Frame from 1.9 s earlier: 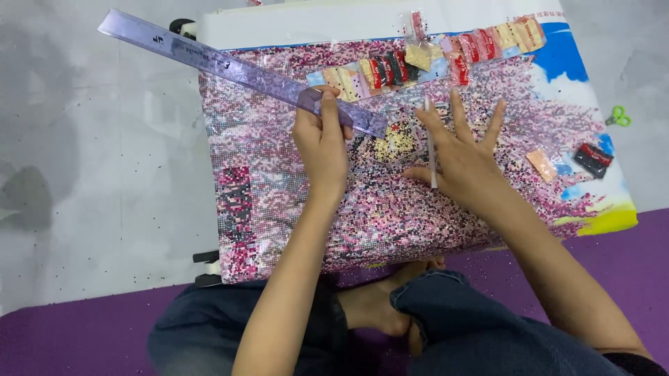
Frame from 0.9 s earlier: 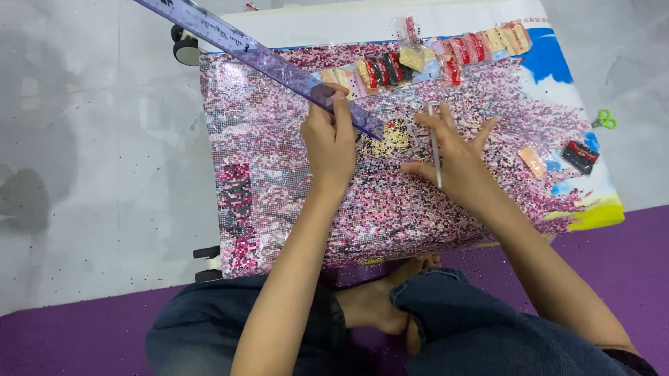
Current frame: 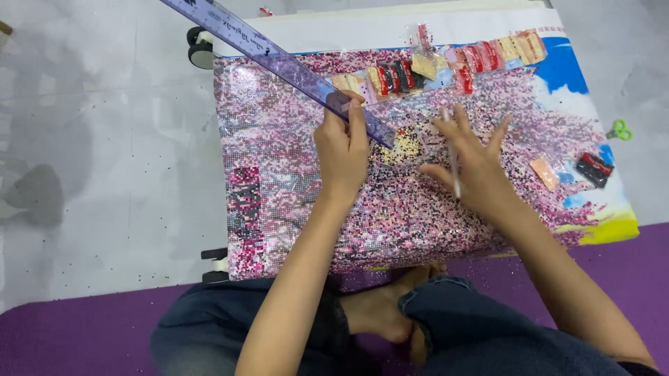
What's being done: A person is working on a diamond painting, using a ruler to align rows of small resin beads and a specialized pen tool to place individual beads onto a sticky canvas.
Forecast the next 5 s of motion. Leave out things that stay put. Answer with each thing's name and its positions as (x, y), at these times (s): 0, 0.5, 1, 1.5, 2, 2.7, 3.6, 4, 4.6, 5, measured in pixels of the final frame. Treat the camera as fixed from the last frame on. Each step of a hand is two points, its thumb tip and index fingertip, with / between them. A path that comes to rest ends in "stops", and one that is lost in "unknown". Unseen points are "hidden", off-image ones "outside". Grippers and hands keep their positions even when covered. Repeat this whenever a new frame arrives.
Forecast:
translucent purple ruler: (274, 60) (283, 64) (268, 62) (303, 57) (305, 61) (314, 63) (314, 61) (369, 76) (379, 79) (377, 78)
translucent white applicator pen: (452, 155) (441, 149) (442, 153) (455, 106) (445, 111) (438, 112) (455, 120) (459, 139) (438, 139) (444, 136)
left hand: (352, 102)/(362, 104) (354, 102)/(364, 106) (360, 106)/(369, 108) (381, 113)/(381, 108) (373, 110)/(376, 107) (376, 111)/(379, 108) (380, 112)/(387, 118) (400, 124)/(402, 130) stops
right hand: (416, 168)/(430, 119) (405, 176)/(428, 116) (409, 158)/(433, 109) (436, 79)/(421, 107) (426, 97)/(415, 133) (419, 97)/(412, 131) (468, 84)/(440, 116) (440, 122)/(428, 158) (420, 128)/(423, 157) (427, 124)/(423, 158)

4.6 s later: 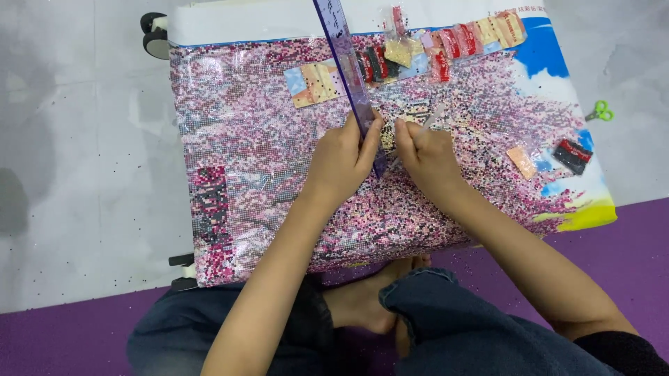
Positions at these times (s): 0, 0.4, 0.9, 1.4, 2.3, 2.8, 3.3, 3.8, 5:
translucent purple ruler: (350, 73) (348, 71) (345, 68) (204, 51) (206, 49) (236, 52) (237, 50) (240, 51) (255, 53)
translucent white applicator pen: (416, 136) (422, 132) (420, 132) (419, 130) (414, 103) (413, 104) (411, 104) (399, 116) (410, 105)
left hand: (375, 122)/(379, 126) (373, 122)/(378, 126) (373, 122)/(378, 126) (331, 97)/(340, 96) (348, 103)/(343, 99) (344, 104)/(343, 98) stops
right hand: (398, 124)/(402, 154) (405, 119)/(402, 154) (404, 119)/(403, 155) (400, 123)/(396, 154) (389, 85)/(396, 127) (390, 84)/(398, 126) (382, 91)/(395, 130) (375, 98)/(390, 134) (388, 87)/(397, 127)

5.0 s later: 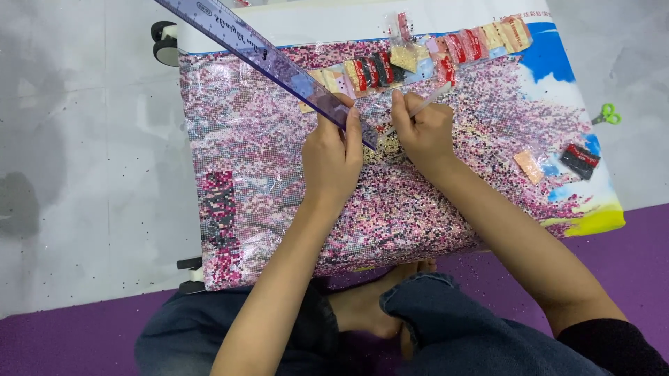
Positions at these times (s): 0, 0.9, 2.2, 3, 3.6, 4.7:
translucent purple ruler: (264, 60) (269, 61) (272, 60) (270, 59) (330, 71) (357, 74)
translucent white applicator pen: (417, 110) (420, 113) (425, 108) (418, 112) (464, 140) (445, 128)
left hand: (350, 111)/(351, 105) (347, 112)/(350, 107) (348, 113)/(350, 109) (349, 113)/(351, 109) (380, 126)/(383, 123) (388, 134)/(388, 129)
right hand: (395, 92)/(404, 131) (411, 91)/(403, 125) (401, 100)/(397, 131) (394, 106)/(392, 134) (438, 114)/(428, 147) (431, 117)/(419, 155)

